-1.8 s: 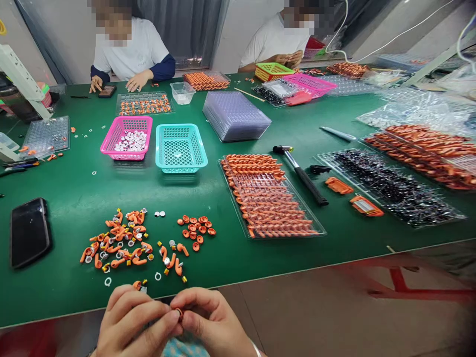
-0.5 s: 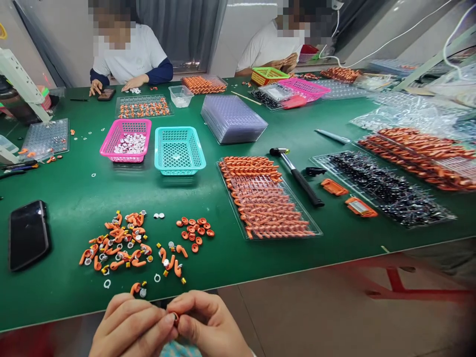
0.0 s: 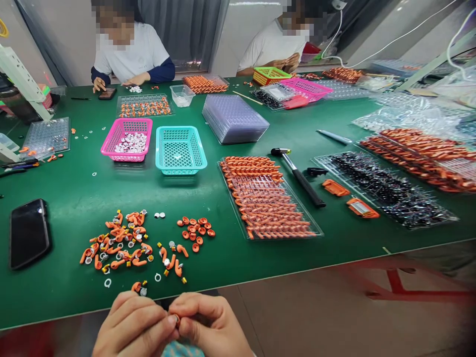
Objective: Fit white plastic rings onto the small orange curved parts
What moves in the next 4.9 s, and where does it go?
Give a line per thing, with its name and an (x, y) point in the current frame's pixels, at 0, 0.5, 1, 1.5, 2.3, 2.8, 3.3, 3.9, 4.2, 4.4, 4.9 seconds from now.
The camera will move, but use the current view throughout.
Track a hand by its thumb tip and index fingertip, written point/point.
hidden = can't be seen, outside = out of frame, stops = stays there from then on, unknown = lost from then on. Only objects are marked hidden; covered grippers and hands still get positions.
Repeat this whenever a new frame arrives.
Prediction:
orange curved earbud part: (176, 320) (173, 313) (174, 313) (173, 311) (176, 314) (178, 321) (178, 322) (181, 332) stops
right hand: (176, 330)/(176, 315) (176, 320)/(170, 307) (179, 315)/(172, 308) (179, 313)/(170, 304) (179, 314)/(173, 308) (179, 323)/(175, 312) (177, 337)/(174, 315) (182, 338)/(177, 332) (180, 332)/(181, 324) stops

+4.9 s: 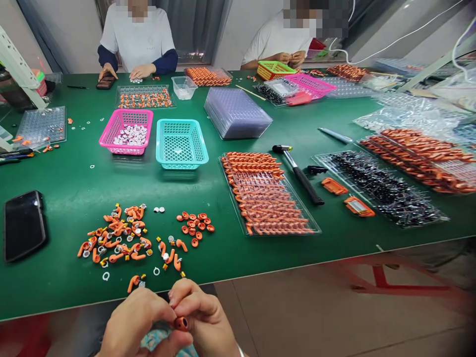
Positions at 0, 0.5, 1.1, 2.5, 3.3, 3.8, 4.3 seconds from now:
left hand: (185, 330)/(174, 326) (182, 327)/(174, 323) (183, 322)/(175, 314) (178, 321)/(175, 326) (185, 328)/(181, 330) (184, 333)/(190, 330) unknown

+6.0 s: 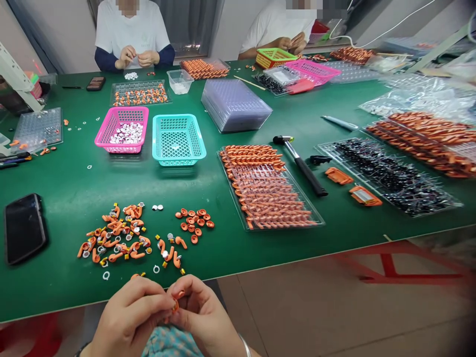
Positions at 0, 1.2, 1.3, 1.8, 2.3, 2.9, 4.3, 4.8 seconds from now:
left hand: (163, 308)/(175, 306) (171, 305)/(172, 313) (172, 303)/(172, 312) (171, 303)/(170, 309) (163, 299)/(170, 296) (161, 301)/(169, 294) (172, 301)/(169, 330) (170, 306)/(167, 335)
right hand: (169, 321)/(176, 296) (169, 311)/(175, 298) (168, 313)/(174, 298) (168, 308)/(171, 303) (169, 323)/(168, 298) (175, 304)/(166, 297) (178, 307)/(178, 300) (178, 308)/(173, 303)

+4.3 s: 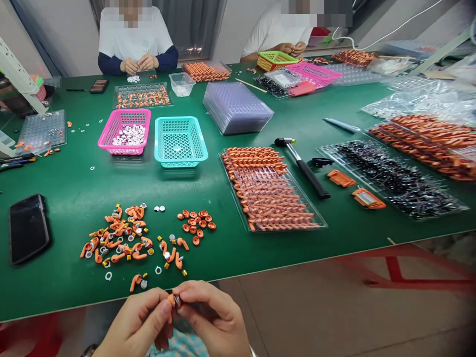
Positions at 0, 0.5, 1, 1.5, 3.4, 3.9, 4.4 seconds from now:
orange curved earbud part: (173, 300) (172, 303) (173, 306) (174, 312) (194, 262) (275, 157) hidden
left hand: (174, 301)/(172, 331) (173, 306)/(169, 335) (175, 309)/(171, 338) (174, 319)/(173, 337) unknown
right hand: (180, 308)/(181, 300) (181, 309)/(176, 303) (182, 312)/(176, 310) (184, 321)/(176, 317) (202, 260)/(199, 257) (267, 156)/(268, 151) (224, 209)/(215, 210)

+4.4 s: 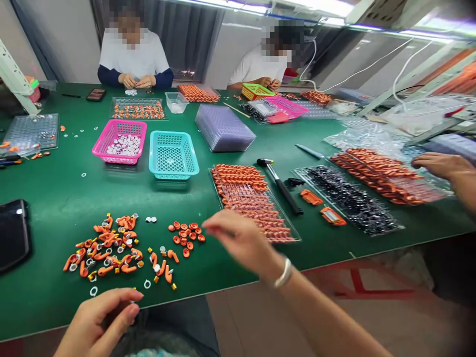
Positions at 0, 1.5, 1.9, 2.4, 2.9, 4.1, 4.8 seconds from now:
orange curved earbud part with yellow tab: hidden (168, 303) (168, 300) (170, 308) (174, 300) (152, 303) (183, 301)
right hand: (215, 222)/(207, 223) (157, 323)/(168, 305) (167, 303)/(161, 286) (163, 305)/(159, 314) (158, 302)/(164, 313) (154, 293)/(159, 313) (180, 286)/(182, 297)

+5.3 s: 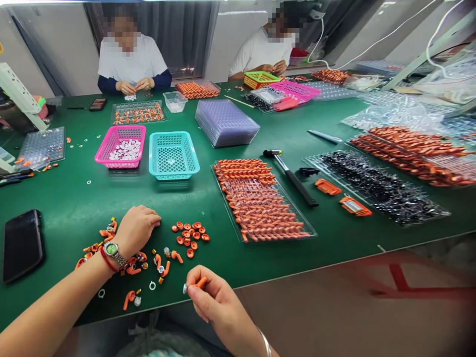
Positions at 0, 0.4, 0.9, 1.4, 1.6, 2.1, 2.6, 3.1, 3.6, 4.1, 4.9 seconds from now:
orange curved earbud part with yellow tab: (199, 285) (199, 283) (190, 302) (187, 303) (186, 304) (185, 305) (182, 308) (181, 310) (180, 315) (201, 285) (212, 275)
small white plastic ring: (156, 239) (157, 256) (159, 283) (161, 300) (164, 310) (164, 310) (163, 313) (162, 315) (163, 320) (187, 284) (197, 273)
left hand: (159, 220)/(163, 225) (168, 254)/(176, 258) (161, 284)/(172, 275) (164, 302)/(169, 295) (167, 313)/(169, 307) (169, 315)/(177, 306) (173, 322)/(175, 309) (169, 319)/(172, 308) (159, 323)/(159, 322) (177, 281)/(183, 272) (174, 224)/(183, 224)
right hand: (186, 283)/(190, 293) (186, 282)/(190, 294) (176, 302)/(174, 311) (178, 306)/(175, 316) (174, 306)/(175, 318) (173, 309)/(176, 321) (170, 311)/(174, 323) (170, 315)/(173, 325) (167, 321)/(166, 327) (192, 282)/(191, 292) (202, 273)/(200, 281)

